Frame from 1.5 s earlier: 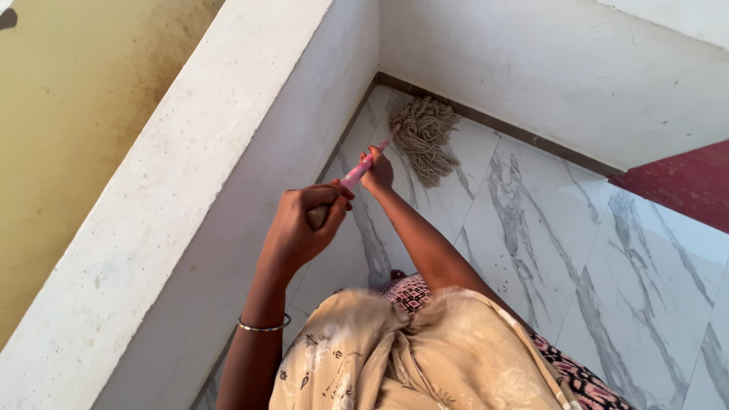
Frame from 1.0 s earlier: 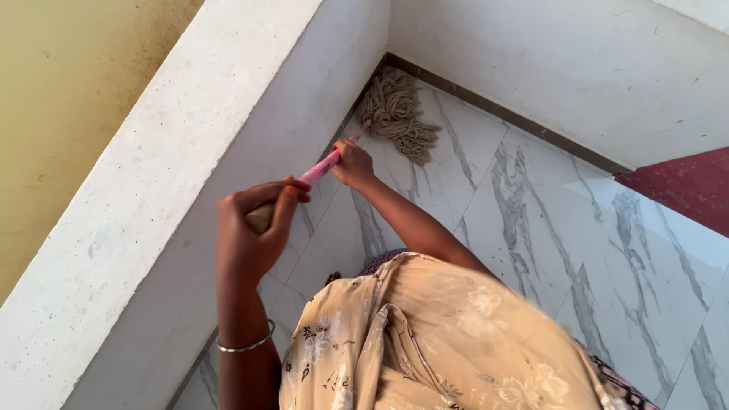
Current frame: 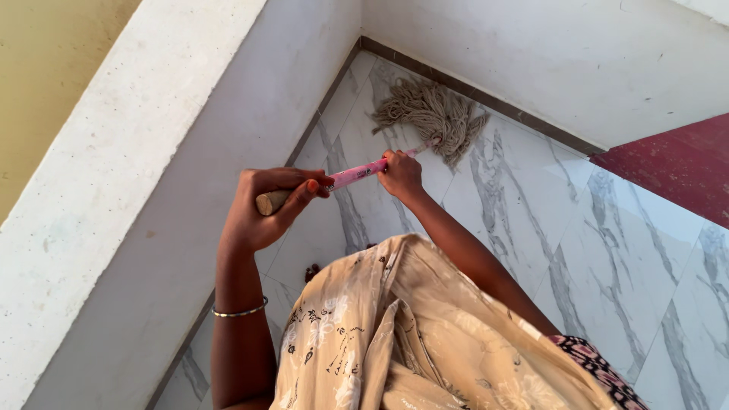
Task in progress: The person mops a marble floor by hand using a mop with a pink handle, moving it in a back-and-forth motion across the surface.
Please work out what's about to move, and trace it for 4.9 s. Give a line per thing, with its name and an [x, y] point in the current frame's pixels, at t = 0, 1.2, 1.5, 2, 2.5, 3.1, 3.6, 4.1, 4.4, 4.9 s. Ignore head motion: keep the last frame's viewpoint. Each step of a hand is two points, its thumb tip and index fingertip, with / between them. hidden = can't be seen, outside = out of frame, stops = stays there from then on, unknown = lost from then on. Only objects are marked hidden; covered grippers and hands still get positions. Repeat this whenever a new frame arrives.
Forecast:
string mop with pink handle: [374, 167] [256, 198] [270, 212] [339, 175] [346, 183] [302, 165] [274, 187] [340, 181] [353, 188] [303, 198]
left hand: [318, 182]/[324, 180] [89, 279]/[131, 289] [54, 277]/[94, 300] [229, 188]/[239, 215] [229, 189]/[235, 221] [205, 200]/[227, 232] [59, 207]/[100, 247] [222, 198]/[232, 221] [271, 217]/[265, 242] [231, 276]/[222, 291]
right hand: [380, 168]/[385, 162] [268, 198]/[262, 185] [286, 211]/[285, 204] [348, 168]/[353, 166] [352, 174]/[355, 171] [303, 157]/[308, 157] [286, 189]/[293, 184] [350, 178]/[352, 174] [362, 178]/[366, 177] [318, 174]/[326, 177]

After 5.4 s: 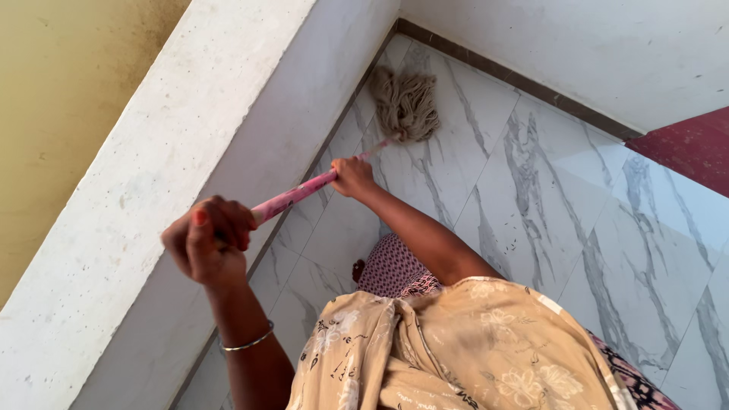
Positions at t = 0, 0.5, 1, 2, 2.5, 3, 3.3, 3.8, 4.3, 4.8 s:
string mop with pink handle: [325, 179] [397, 166] [404, 171] [303, 265] [415, 317] [402, 373] [406, 341] [421, 243] [418, 155] [404, 212]
left hand: [194, 217]/[228, 245] [310, 187]/[337, 205] [324, 166]/[335, 199] [152, 386]/outside outside outside outside [452, 381]/[443, 376] [444, 247]/[439, 243] [445, 319]/[438, 320]
right hand: [332, 174]/[338, 174] [404, 166]/[406, 158] [409, 166]/[416, 168] [317, 239]/[320, 238] [407, 281]/[412, 275] [375, 304]/[383, 305] [384, 279]/[388, 277] [402, 210]/[407, 206] [409, 145]/[403, 139] [392, 191]/[392, 187]

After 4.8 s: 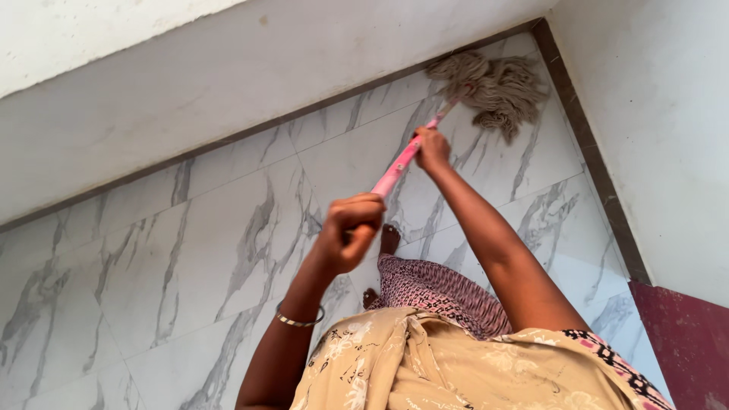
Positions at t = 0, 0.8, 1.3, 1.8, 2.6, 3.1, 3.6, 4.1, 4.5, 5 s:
string mop with pink handle: [409, 151] [271, 320] [336, 294] [473, 230] [404, 313] [282, 400] [144, 380] [31, 361] outside outside
left hand: [367, 237]/[361, 234] outside outside [421, 314]/[427, 316] outside outside outside outside outside outside
right hand: [413, 143]/[415, 139] [275, 274]/[284, 268] [342, 261]/[343, 259] [458, 203]/[459, 202] [402, 264]/[409, 265] [295, 325]/[307, 320] [187, 300]/[201, 298] [101, 295]/[117, 293] [32, 330]/[48, 326] outside

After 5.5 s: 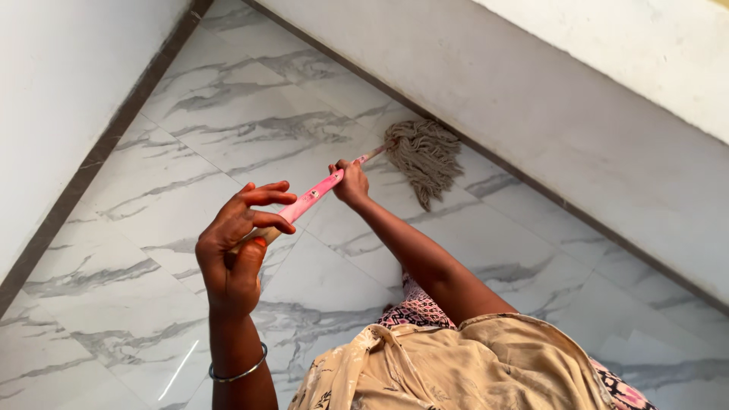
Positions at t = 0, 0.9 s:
string mop with pink handle: [331, 180] [339, 163]
left hand: [256, 243]/[286, 230] [190, 132]/[215, 115]
right hand: [330, 166]/[337, 172] [355, 171]/[361, 173]

